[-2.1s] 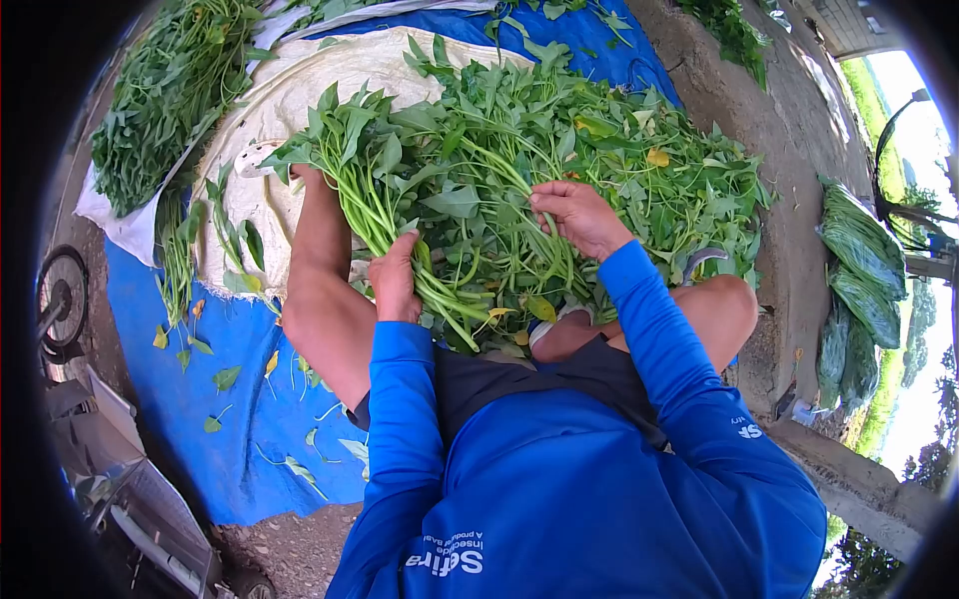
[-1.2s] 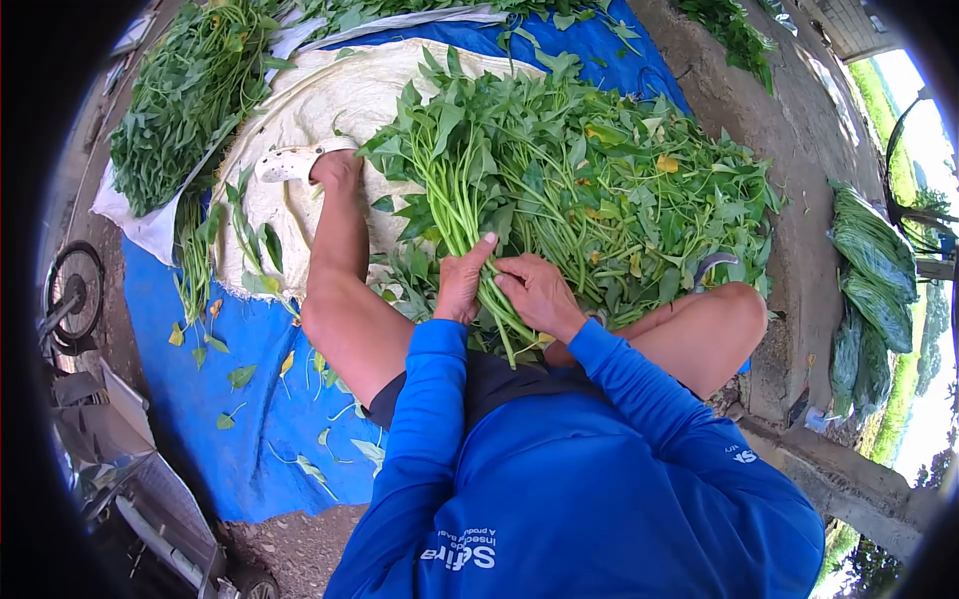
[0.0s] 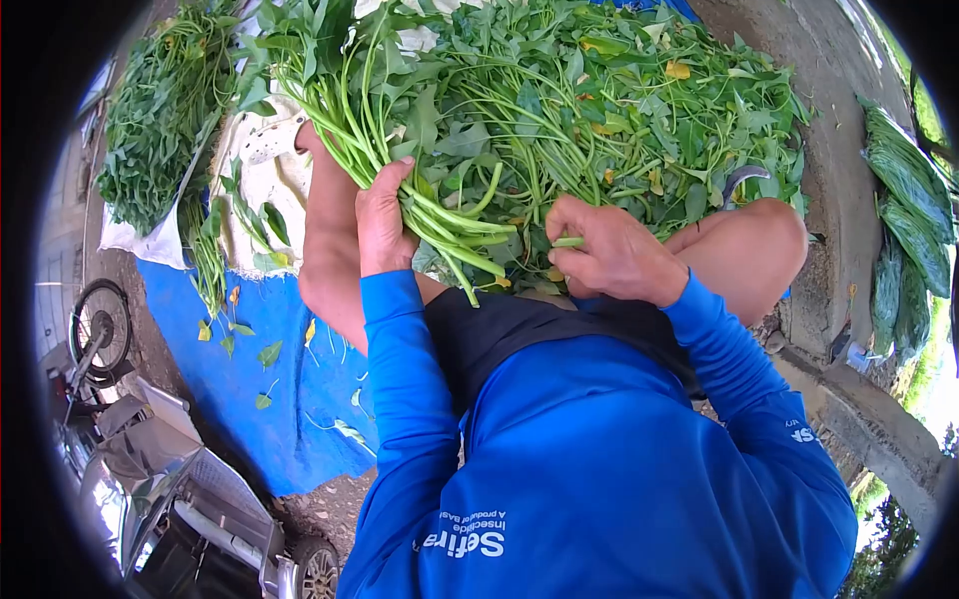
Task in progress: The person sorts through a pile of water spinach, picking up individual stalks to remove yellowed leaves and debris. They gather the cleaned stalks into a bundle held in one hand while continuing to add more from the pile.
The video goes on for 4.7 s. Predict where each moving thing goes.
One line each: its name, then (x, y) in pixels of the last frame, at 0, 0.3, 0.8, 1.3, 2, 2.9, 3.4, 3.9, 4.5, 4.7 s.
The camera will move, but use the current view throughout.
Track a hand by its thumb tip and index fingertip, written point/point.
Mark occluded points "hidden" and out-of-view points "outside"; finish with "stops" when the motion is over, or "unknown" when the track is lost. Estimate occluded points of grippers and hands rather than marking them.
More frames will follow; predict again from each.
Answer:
bundle of water spinach: (367, 147) (385, 139) (325, 153) (383, 159) (370, 162) (467, 147) (463, 155) (475, 151) (475, 147) (490, 149)
short green stem piece: (568, 243) (508, 210) (641, 148) hidden hidden hidden hidden hidden hidden hidden
water spinach stalk: hidden hidden hidden (542, 117) (582, 45) (490, 159) hidden hidden hidden hidden
small bunch of water spinach stalks: hidden hidden hidden hidden hidden hidden hidden (483, 113) (521, 92) (524, 96)
left hand: (405, 158)/(413, 157) (429, 160)/(432, 156) (384, 162)/(386, 154) (426, 179)/(429, 179) (424, 183)/(426, 184) (496, 166)/(506, 176) (509, 195)/(502, 191) (509, 194)/(472, 185) (507, 191)/(458, 183) (516, 202)/(501, 193)
right hand: (561, 260)/(555, 243) (482, 228)/(493, 232) (617, 144)/(614, 152) (573, 146)/(573, 140) (620, 93)/(618, 80) (522, 198)/(524, 200) (480, 145)/(491, 152) (482, 131)/(482, 133) (498, 118)/(509, 107) (499, 117)/(505, 107)

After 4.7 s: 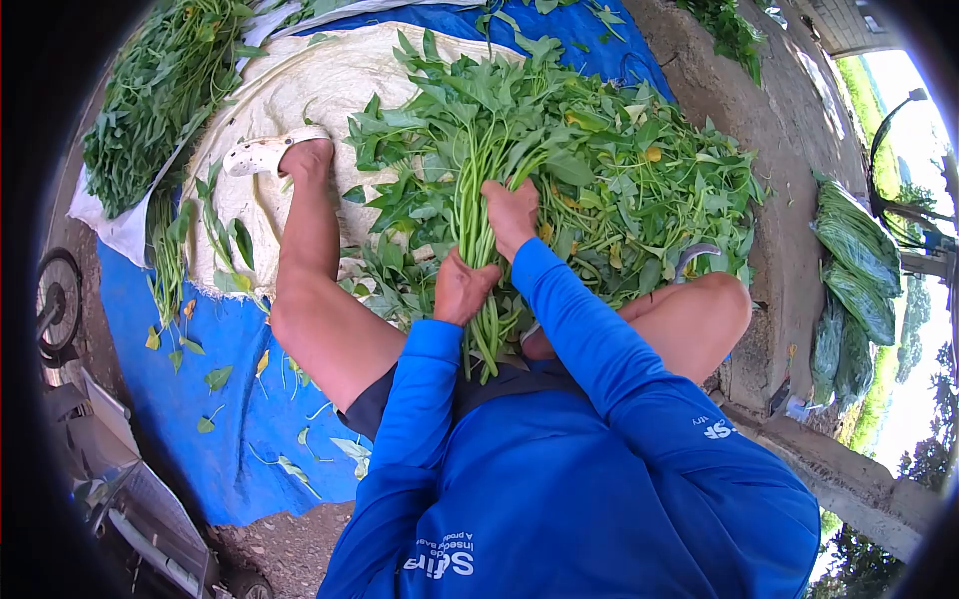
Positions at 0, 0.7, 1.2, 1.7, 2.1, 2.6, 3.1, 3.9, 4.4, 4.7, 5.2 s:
bundle of water spinach: (474, 213) (371, 210) (371, 204) (390, 204) (392, 201) (396, 198) (396, 198) (402, 199) (407, 197) (421, 194) (441, 206)
small bunch of water spinach stalks: (517, 168) (537, 176) (525, 153) (621, 170) (614, 173) (614, 173) hidden hidden hidden hidden hidden
thick water spinach stalk: hidden hidden hidden hidden hidden hidden (642, 173) (652, 151) (639, 87) (545, 111) (463, 217)
left hand: (492, 267)/(478, 256) (411, 245)/(402, 241) (415, 243)/(406, 242) (430, 244)/(421, 240) (432, 244)/(425, 240) (435, 243)/(428, 239) (435, 243)/(429, 238) (440, 245)/(432, 241) (449, 239)/(440, 230) (466, 226)/(461, 225) (469, 229)/(475, 236)
right hand: (488, 183)/(493, 173) (527, 208)/(559, 195) (545, 183)/(559, 176) (627, 190)/(645, 178) (625, 206)/(631, 206) (636, 220)/(644, 214) (657, 189)/(656, 196) (671, 210)/(669, 192) (684, 185)/(671, 171) (584, 196)/(583, 180) (505, 275)/(506, 275)

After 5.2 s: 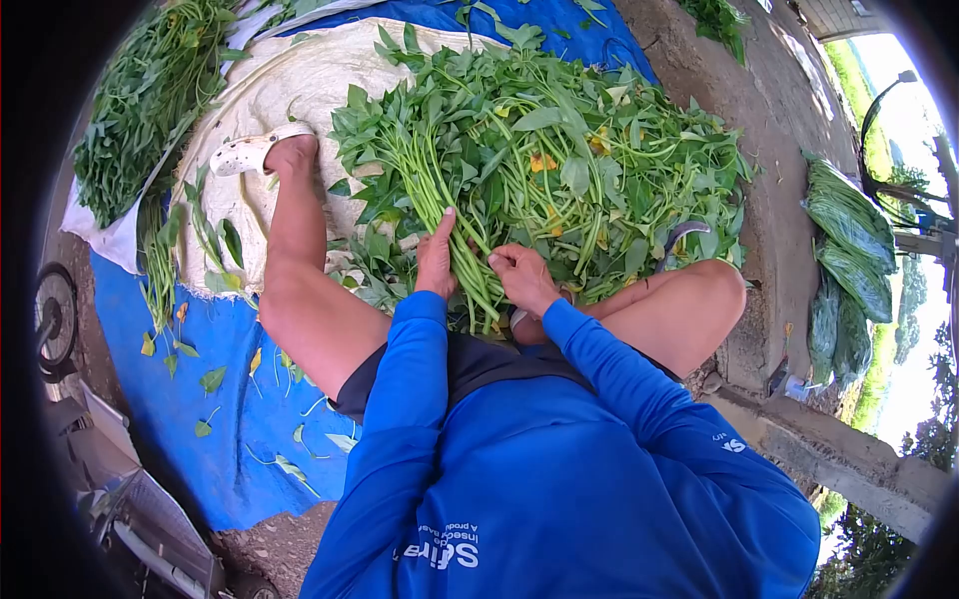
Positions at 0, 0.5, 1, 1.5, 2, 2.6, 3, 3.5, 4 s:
bundle of water spinach: (424, 192) (372, 187) (378, 190) (390, 187) (328, 193) (345, 191) (376, 175) (440, 204) (360, 186)
water spinach stalk: hidden (484, 119) (513, 57) (413, 183) hidden hidden hidden hidden hidden
water spinach stalk: hidden hidden hidden hidden (472, 178) (517, 117) (565, 63) (461, 207) hidden
left hand: (452, 213)/(459, 220) (418, 218)/(408, 222) (421, 215)/(414, 222) (420, 206)/(429, 216) (376, 214)/(366, 211) (386, 216)/(378, 214) (425, 206)/(415, 201) (467, 227)/(473, 233) (403, 221)/(394, 220)
right hand: (491, 258)/(492, 258) (511, 152)/(519, 147) (526, 79)/(525, 78) (444, 222)/(445, 216) (492, 203)/(496, 201) (545, 140)/(540, 138) (584, 128)/(587, 113) (484, 250)/(485, 253) (515, 184)/(517, 183)

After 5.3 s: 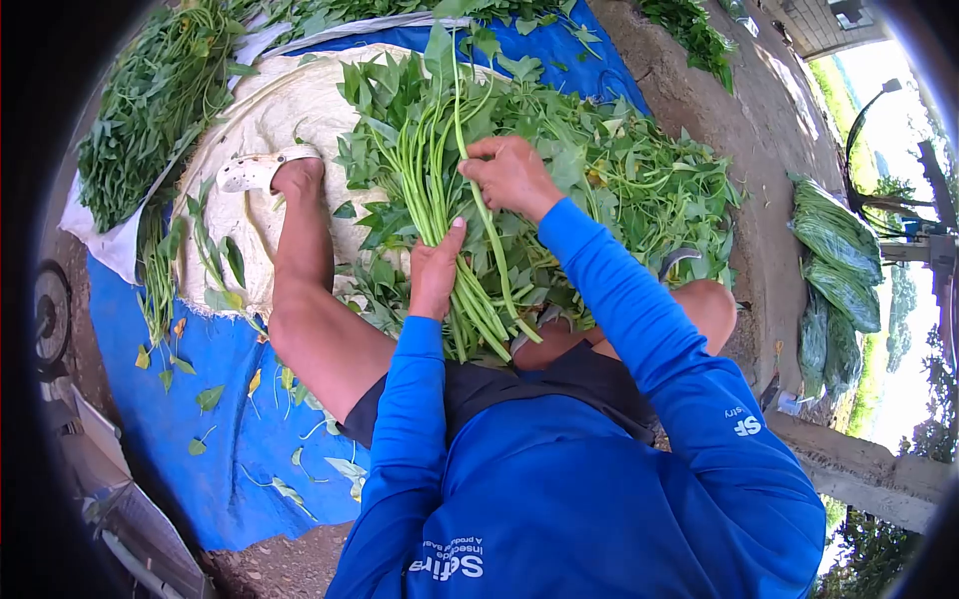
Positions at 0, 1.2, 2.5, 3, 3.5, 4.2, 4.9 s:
bundle of water spinach: (427, 198) (418, 211) (387, 191) (408, 199) (429, 215) (430, 224) (369, 208)
long water spinach stalk: (475, 187) (432, 211) (402, 184) (420, 192) (473, 225) (456, 235) hidden
withered brown leaf stem: hidden hidden (494, 320) (649, 221) hidden hidden hidden
left hand: (461, 221)/(461, 227) (445, 242)/(450, 239) (426, 224)/(424, 231) (439, 237)/(439, 241) (458, 240)/(460, 247) (458, 245)/(468, 250) (416, 246)/(411, 246)
right hand: (469, 160)/(476, 151) (508, 254)/(507, 247) (513, 331)/(511, 323) (633, 231)/(634, 209) (486, 266)/(488, 256) (482, 278)/(485, 283) (513, 215)/(516, 209)

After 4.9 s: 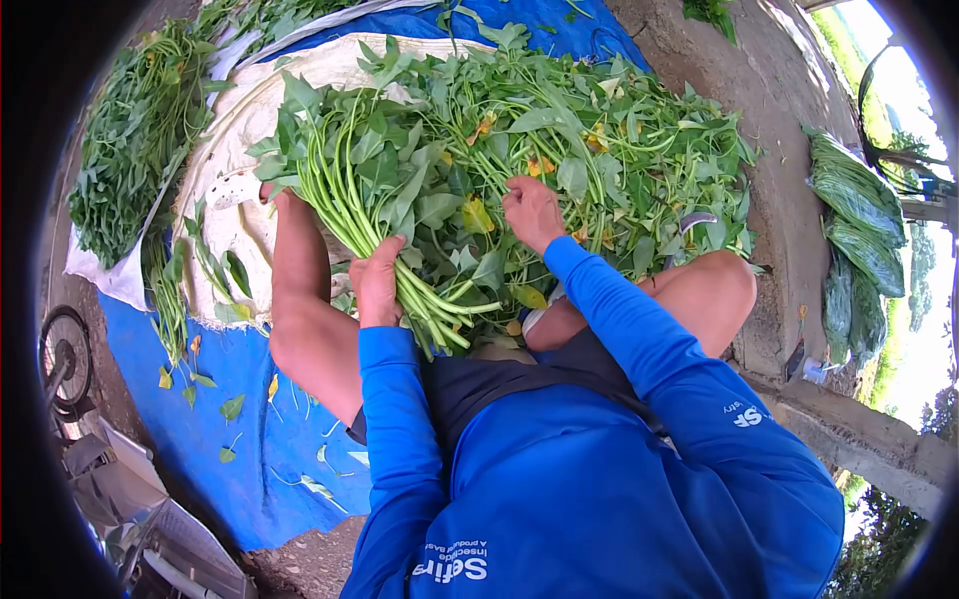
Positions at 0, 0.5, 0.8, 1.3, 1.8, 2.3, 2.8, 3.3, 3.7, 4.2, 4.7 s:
bundle of water spinach: (349, 210) (354, 200) (359, 197) (378, 199) (380, 202) (397, 213) (416, 219) (384, 197) (391, 197) (372, 208) (365, 208)
water spinach stalk: hidden (487, 159) (556, 107) (606, 107) (625, 117) (490, 76) (436, 221) hidden hidden hidden hidden
left hand: (403, 242)/(399, 241) (407, 227)/(405, 232) (415, 230)/(411, 227) (427, 242)/(425, 235) (431, 242)/(431, 237) (447, 232)/(448, 232) (456, 235)/(455, 232) (435, 229)/(432, 222) (440, 232)/(436, 221) (424, 226)/(425, 227) (418, 230)/(407, 222)
right hand: (505, 194)/(509, 186) (504, 191)/(515, 182) (579, 148)/(581, 153) (649, 147)/(633, 141) (643, 140)/(633, 134) (538, 147)/(532, 131) (468, 268)/(472, 267) (462, 255)/(462, 246) (431, 204)/(434, 206) (503, 245)/(501, 251) (490, 307)/(494, 305)

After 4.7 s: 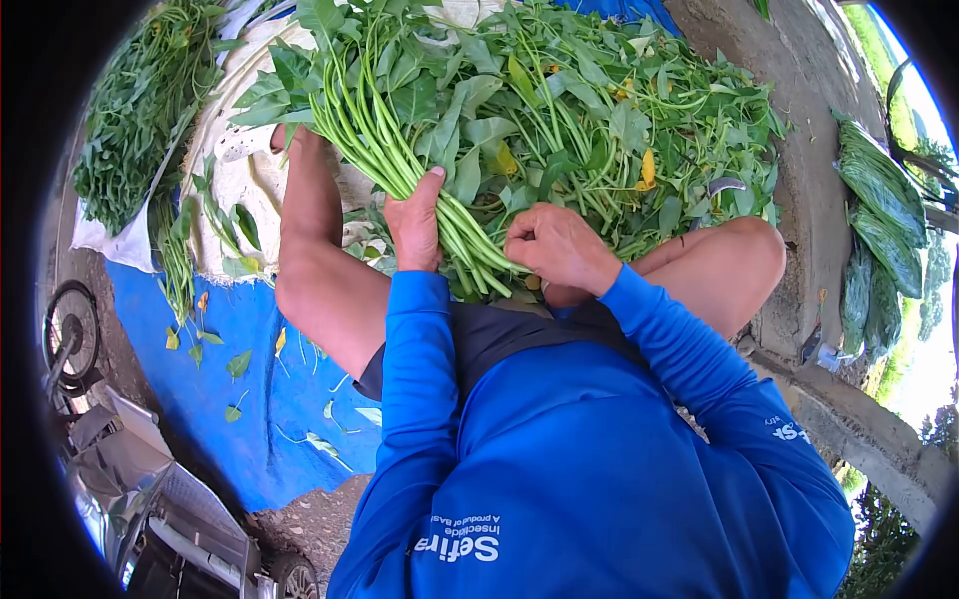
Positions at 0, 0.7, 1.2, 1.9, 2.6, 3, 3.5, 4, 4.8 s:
bundle of water spinach: (382, 147) (393, 134) (374, 137) (401, 130) (434, 161) (416, 149) (400, 148) (399, 139) (371, 113)
water spinach stalk: hidden hidden (551, 101) outside (467, 151) (439, 138) hidden hidden hidden
yellowed leaf with stem: hidden hidden hidden hidden hidden hidden (531, 145) (603, 143) (634, 142)
left hand: (438, 170)/(427, 162) (450, 169)/(436, 161) (422, 165)/(419, 168) (452, 164)/(448, 161) (477, 179)/(489, 181) (462, 174)/(463, 170) (450, 171)/(455, 172) (448, 163)/(452, 167) (419, 129)/(419, 138)
right hand: (512, 252)/(516, 251) (527, 267)/(535, 269) (584, 132)/(587, 129) (609, 19)/(617, 9) (488, 189)/(493, 184) (547, 152)/(543, 146) (513, 196)/(512, 193) (587, 185)/(572, 184) (674, 175)/(670, 171)

